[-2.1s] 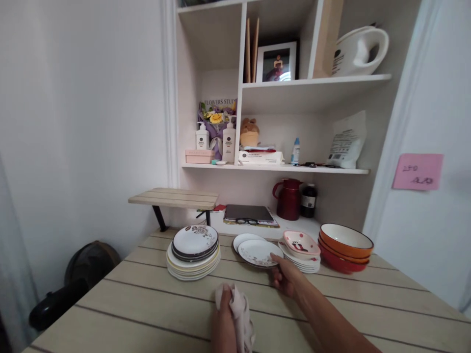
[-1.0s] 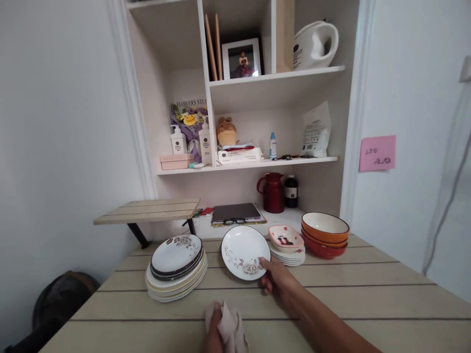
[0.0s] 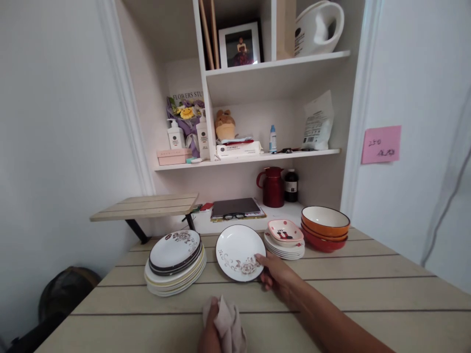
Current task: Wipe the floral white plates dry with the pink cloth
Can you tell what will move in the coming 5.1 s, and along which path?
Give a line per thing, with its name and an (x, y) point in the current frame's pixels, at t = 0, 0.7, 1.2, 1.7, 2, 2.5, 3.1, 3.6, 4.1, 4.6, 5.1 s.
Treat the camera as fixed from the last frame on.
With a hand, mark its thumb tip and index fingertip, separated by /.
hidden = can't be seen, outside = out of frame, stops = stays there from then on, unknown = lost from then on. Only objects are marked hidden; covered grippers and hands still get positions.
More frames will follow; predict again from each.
pink cloth: (227, 323) (228, 325) (230, 327) (233, 330) (233, 331) (232, 330) (229, 329) (214, 318) (214, 319) (215, 319) (221, 322)
white floral plate with thin dark rim: (241, 253) (242, 255) (239, 254) (239, 253) (242, 250) (242, 252) (240, 252) (234, 272) (248, 280) (244, 299) (260, 321)
left hand: (220, 297)/(227, 303) (220, 300)/(226, 304) (222, 302)/(229, 304) (225, 304)/(231, 307) (225, 305)/(231, 305) (225, 302)/(233, 305) (225, 299)/(232, 309) (206, 292)/(216, 298) unknown
right hand: (256, 256)/(258, 262) (257, 256)/(259, 263) (255, 257)/(256, 261) (255, 256)/(256, 260) (257, 255)/(258, 259) (257, 255)/(259, 260) (256, 254)/(259, 262) (250, 265)/(251, 271) (264, 270)/(266, 277) (264, 289)/(261, 287) (269, 287)/(263, 269)

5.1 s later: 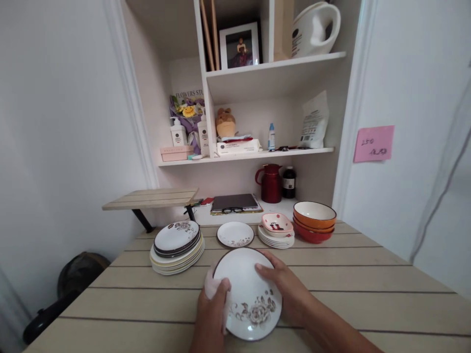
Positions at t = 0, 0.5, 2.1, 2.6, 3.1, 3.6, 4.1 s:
white floral plate with thin dark rim: (247, 293) (245, 279) (235, 282) stops
left hand: (231, 278)/(221, 267) (235, 276)/(230, 270) (222, 282)/(218, 273) (223, 279)/(222, 271) (221, 280)/(221, 272) stops
right hand: (256, 266)/(253, 253) (258, 262)/(260, 253) (251, 277)/(247, 263) (253, 265)/(246, 259) (251, 266)/(245, 261) (252, 270)/(243, 258) (252, 270)/(244, 258)

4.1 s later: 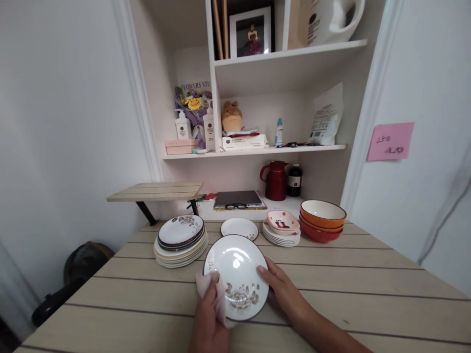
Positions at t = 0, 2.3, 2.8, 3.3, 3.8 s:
white floral plate with thin dark rim: (236, 277) (239, 267) (229, 268) (231, 268) (234, 269)
right hand: (258, 266)/(249, 254) (256, 270)/(247, 273) (259, 262)/(260, 285) (253, 270)/(246, 273) (256, 269)/(253, 278)

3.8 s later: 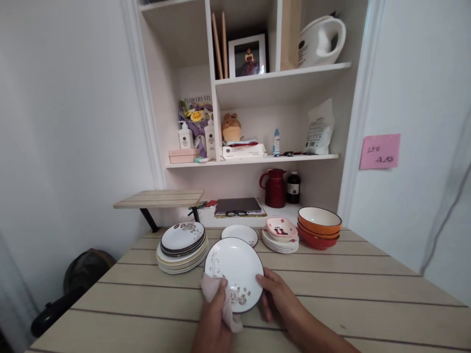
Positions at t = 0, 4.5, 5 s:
pink cloth: (220, 298) (225, 284) (225, 283)
white floral plate with thin dark rim: (234, 275) (238, 234) (238, 234)
white floral plate with brown rim: (183, 234) (183, 234) (192, 233)
left hand: (229, 279)/(227, 267) (215, 275)/(220, 283) (216, 270)/(226, 278)
right hand: (255, 274)/(253, 283) (196, 227)/(201, 235) unknown

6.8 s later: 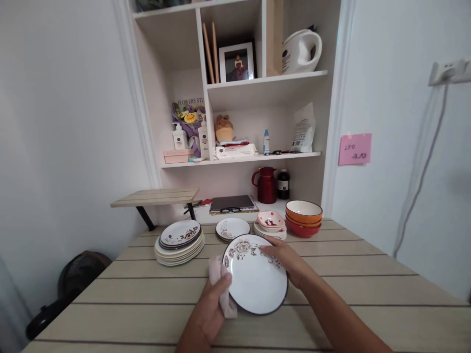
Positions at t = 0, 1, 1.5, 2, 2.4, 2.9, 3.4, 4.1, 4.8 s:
pink cloth: (222, 284) (219, 283) (214, 283) (223, 288) (228, 294) (229, 304) (221, 291) (236, 306) (238, 309)
white floral plate with brown rim: (255, 274) (250, 273) (232, 256) (239, 257) (249, 264) (253, 276) (230, 256) (238, 256) (240, 256)
left hand: (230, 273)/(231, 262) (233, 274)/(226, 262) (222, 268)/(217, 258) (228, 269)/(227, 260) (233, 272)/(235, 263) (241, 277)/(242, 266) (224, 265)/(221, 256) (241, 276)/(233, 255) (243, 278)/(237, 260)
right hand: (259, 250)/(254, 239) (256, 246)/(252, 233) (238, 264)/(240, 250) (249, 254)/(247, 247) (260, 259)/(254, 250) (262, 264)/(252, 246) (244, 253)/(243, 243) (256, 242)/(251, 229) (258, 241)/(253, 225)

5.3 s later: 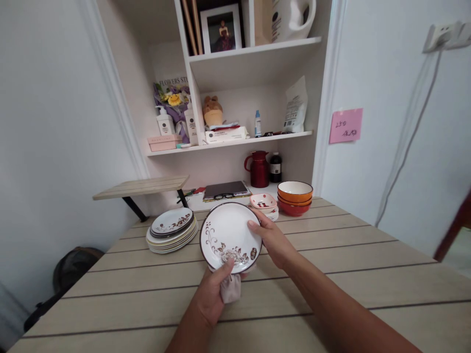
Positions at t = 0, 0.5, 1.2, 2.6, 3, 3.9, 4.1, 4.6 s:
pink cloth: (230, 287) (231, 287) (229, 288) (203, 262) (209, 268) (207, 270) (207, 269) (216, 266)
white floral plate with brown rim: (231, 238) (231, 238) (234, 241) (233, 256) (233, 248) (230, 251) (231, 252) (248, 273)
left hand: (234, 259)/(229, 242) (233, 257)/(230, 242) (233, 256)/(234, 246) (215, 248)/(209, 240) (220, 248)/(212, 239) (216, 248)/(212, 242) (218, 248)/(214, 242) (230, 258)/(227, 250)
right hand: (248, 222)/(244, 207) (248, 222)/(244, 209) (246, 226)/(246, 216) (240, 231)/(237, 224) (245, 228)/(244, 219) (239, 243)/(235, 229) (242, 241)/(239, 224) (248, 245)/(240, 227)

